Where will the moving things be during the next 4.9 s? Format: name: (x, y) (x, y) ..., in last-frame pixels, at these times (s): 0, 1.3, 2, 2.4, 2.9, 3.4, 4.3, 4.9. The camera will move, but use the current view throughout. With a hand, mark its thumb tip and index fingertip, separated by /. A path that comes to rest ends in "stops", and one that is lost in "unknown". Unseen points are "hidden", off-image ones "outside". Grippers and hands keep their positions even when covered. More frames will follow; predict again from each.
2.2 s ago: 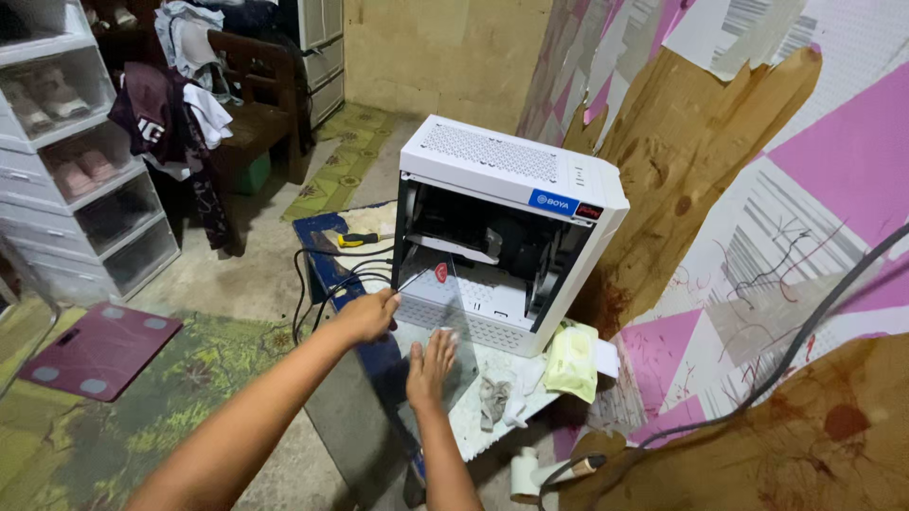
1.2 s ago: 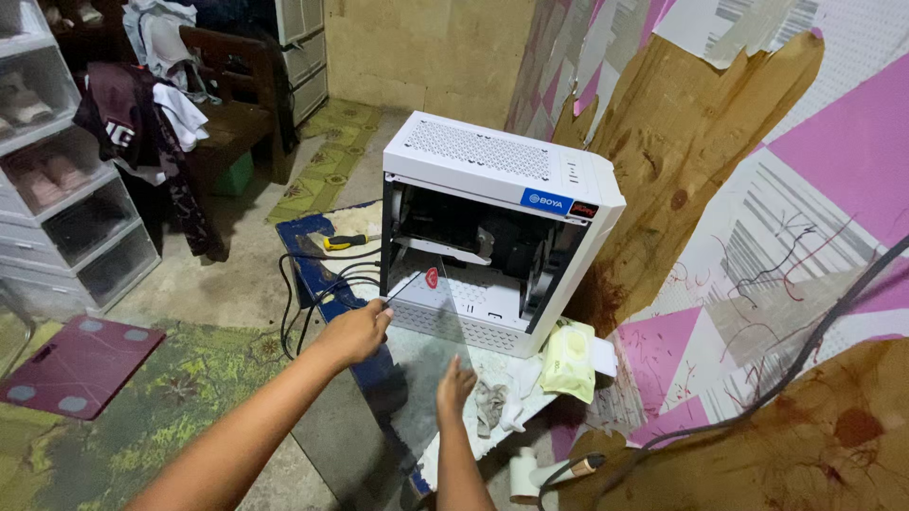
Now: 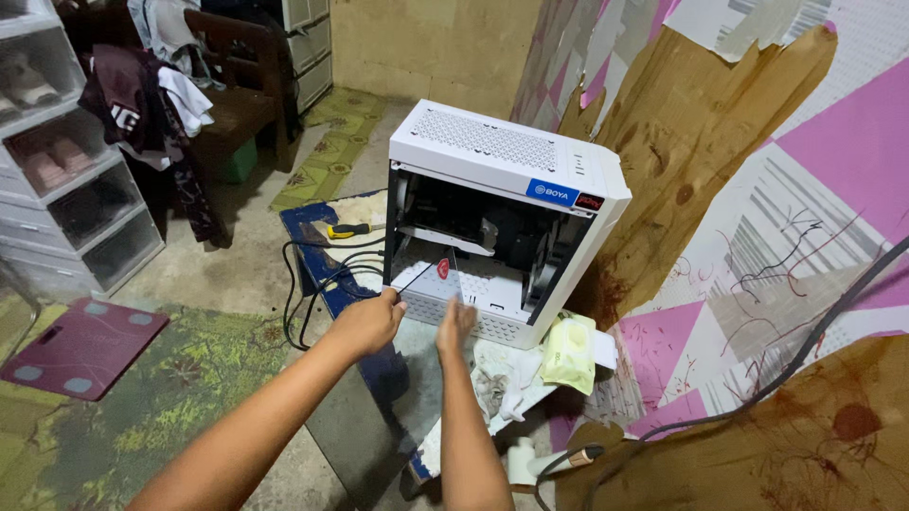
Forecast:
tinted glass side panel: (391, 380) (384, 378) (388, 374) (392, 381) (402, 368) (413, 361) (416, 364) (423, 359)
left hand: (402, 305)/(391, 305) (371, 291)/(383, 294) (385, 297)/(398, 302) (393, 308)/(403, 306) (410, 300)/(421, 297) (409, 299)/(419, 289) (407, 302)/(420, 291) (421, 306)/(433, 295)
right hand: (450, 302)/(466, 289) (366, 320)/(393, 297) (429, 361)/(458, 361) (352, 390)/(394, 349) (468, 338)/(481, 340) (473, 333)/(493, 346) (372, 443)/(414, 431) (291, 413)/(376, 363)

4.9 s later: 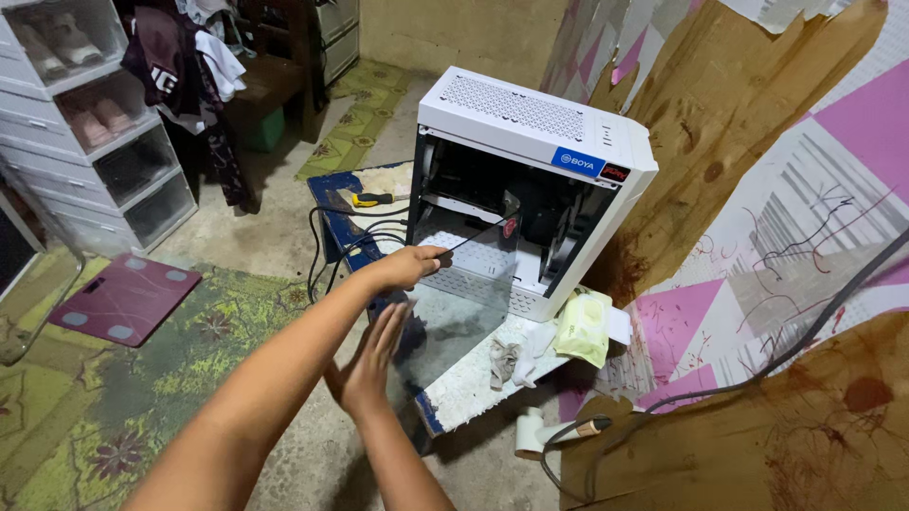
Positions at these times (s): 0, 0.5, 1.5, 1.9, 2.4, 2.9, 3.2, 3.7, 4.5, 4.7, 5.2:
tinted glass side panel: (438, 315) (442, 313) (444, 309) (447, 309) (446, 311) (419, 318) (403, 311) (425, 302) (405, 344) (411, 333) (417, 310)
white wet wipe: hidden hidden hidden hidden hidden hidden (513, 339) (465, 343) (363, 350) (394, 364) (472, 327)
left hand: (439, 266)/(450, 257) (441, 265)/(452, 255) (436, 226)/(453, 252) (452, 267)/(457, 256) (444, 282)/(448, 268) (405, 291)/(420, 277) (384, 265)/(402, 250) (407, 233)/(382, 213) (405, 274)/(410, 273) (412, 270)/(418, 268) (425, 268)/(435, 260)
right hand: (317, 348)/(396, 310) (364, 393)/(416, 389) (404, 290)/(444, 257) (453, 328)/(473, 327) (461, 288)/(477, 273) (509, 257)/(526, 243) (511, 288)/(510, 281) (458, 324)/(469, 317) (361, 369)/(373, 332) (410, 350)/(417, 325) (487, 321)/(487, 307)

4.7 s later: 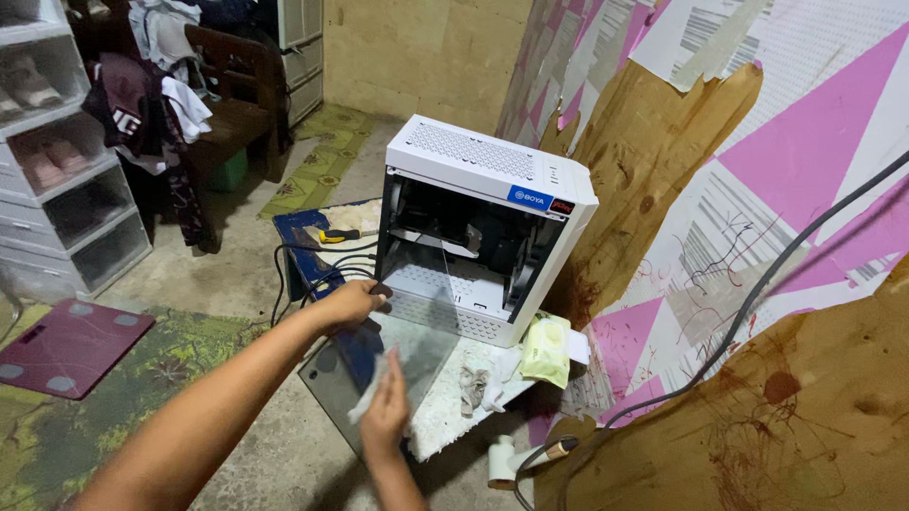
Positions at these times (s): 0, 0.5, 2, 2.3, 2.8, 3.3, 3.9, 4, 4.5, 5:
tinted glass side panel: (384, 362) (389, 340) (404, 332) (399, 335) (397, 334) (400, 335) (393, 343) (392, 341) (389, 351) (390, 343)
white wet wipe: (369, 390) (442, 353) hidden hidden hidden hidden hidden hidden hidden hidden
left hand: (384, 301)/(389, 299) (396, 299)/(405, 291) (424, 275)/(422, 287) (421, 276)/(421, 285) (422, 279)/(420, 287) (426, 276)/(420, 282) (405, 302)/(415, 281) stops
right hand: (384, 376)/(390, 351) (456, 347)/(455, 334) (383, 339)/(404, 312) (450, 288)/(464, 273) (399, 332)/(424, 310) (383, 330)/(405, 298) (456, 282)/(469, 271) (461, 285)/(473, 280) (452, 276)/(466, 270) (467, 254)/(473, 254)

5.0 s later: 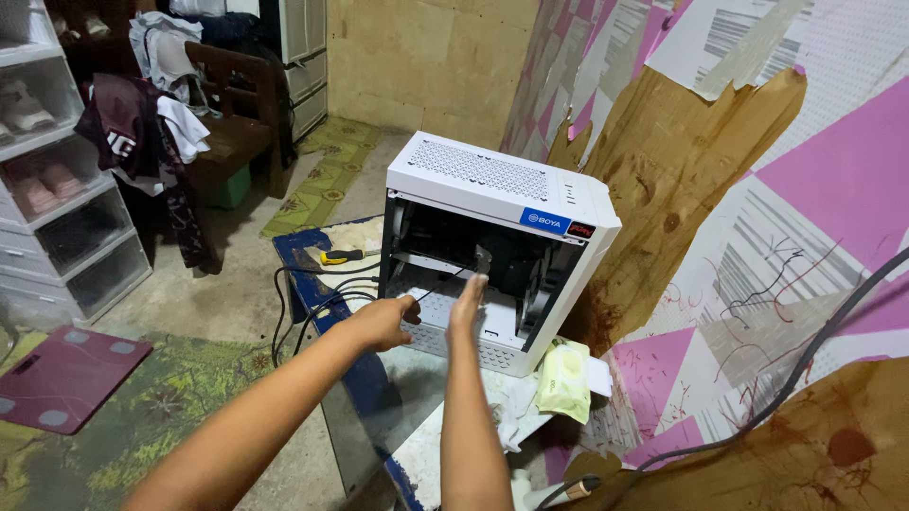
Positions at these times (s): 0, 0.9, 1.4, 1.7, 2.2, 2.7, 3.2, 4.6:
white wet wipe: hidden hidden (437, 286) (443, 311) (451, 345) (458, 374) (473, 366) (429, 389)
left hand: (408, 340)/(414, 312) (405, 340)/(414, 314) (402, 338)/(407, 307) (397, 337)/(403, 307) (400, 334)/(405, 305) (399, 332)/(403, 303) (406, 335)/(411, 308) (415, 296)/(412, 304)
right hand: (476, 277)/(482, 275) (468, 315)/(479, 306) (421, 311)/(437, 285) (445, 331)/(462, 317) (467, 345)/(474, 347) (448, 377)/(464, 361) (475, 366)/(479, 355) (406, 371)/(430, 366)

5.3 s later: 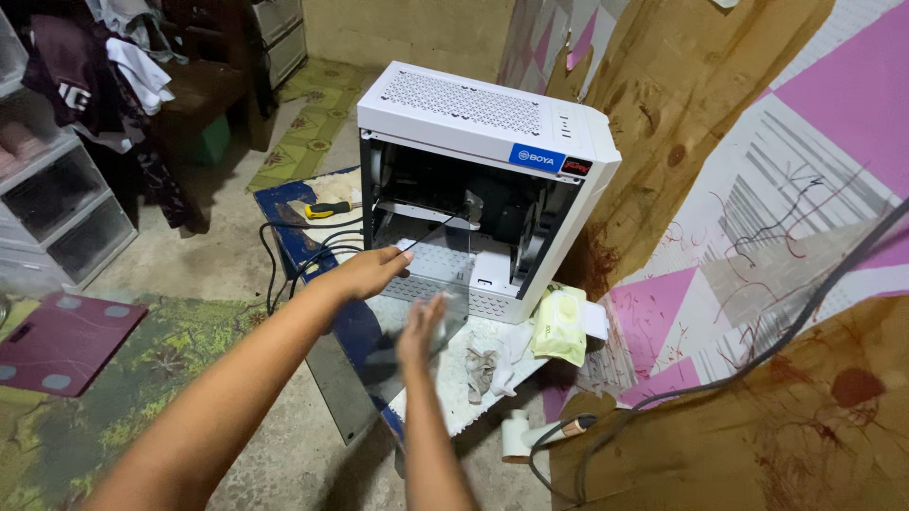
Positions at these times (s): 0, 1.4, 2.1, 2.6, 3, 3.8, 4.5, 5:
white wet wipe: (438, 326) hidden hidden (419, 240) hidden hidden (418, 301) (345, 347)
left hand: (408, 255)/(401, 254) (401, 254)/(390, 256) (399, 245)/(397, 255) (403, 244)/(400, 253) (405, 247)/(391, 255) (394, 244)/(401, 265) (357, 270)/(374, 268) (355, 273)/(371, 272)
right hand: (418, 302)/(441, 293) (417, 280)/(436, 262) (415, 278)/(437, 258) (404, 270)/(418, 240) (350, 308)/(378, 264) (453, 317)/(465, 313) (383, 296)/(414, 273) (298, 388)/(335, 337)

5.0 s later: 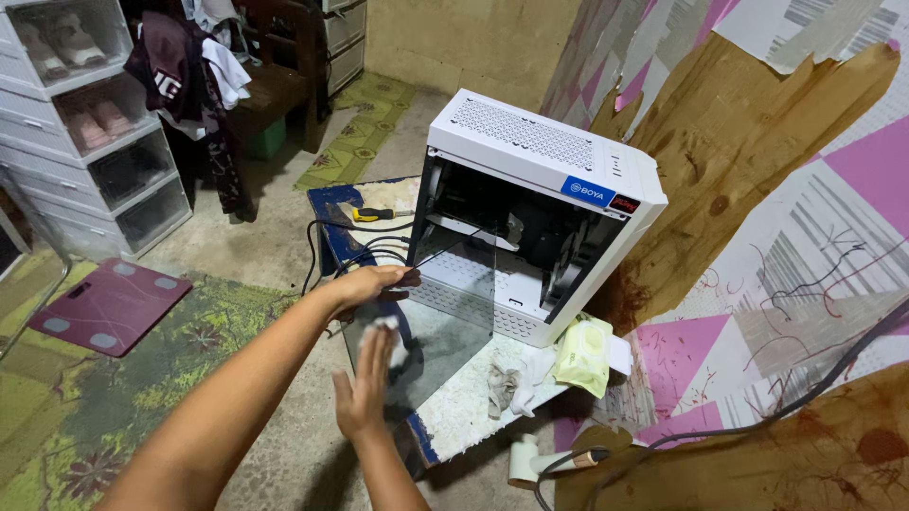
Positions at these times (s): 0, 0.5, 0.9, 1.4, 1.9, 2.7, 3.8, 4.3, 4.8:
white wet wipe: (388, 338) (395, 296) (382, 320) (379, 343) (376, 361) (396, 324) (423, 308) (415, 340) (454, 362)
left hand: (400, 273)/(413, 275) (405, 275)/(417, 278) (410, 270)/(425, 276) (410, 265)/(426, 276) (414, 277)/(425, 276) (412, 285)/(424, 275) (420, 272)/(423, 283) (424, 282)/(428, 279) (426, 284)/(431, 277)
right hand: (345, 368)/(379, 328) (334, 338)/(379, 301) (328, 360)/(373, 316) (322, 382)/(365, 336) (322, 400)/(360, 355) (339, 352)/(385, 313) (381, 326)/(421, 296) (384, 346)/(417, 324) (442, 340)/(465, 331)

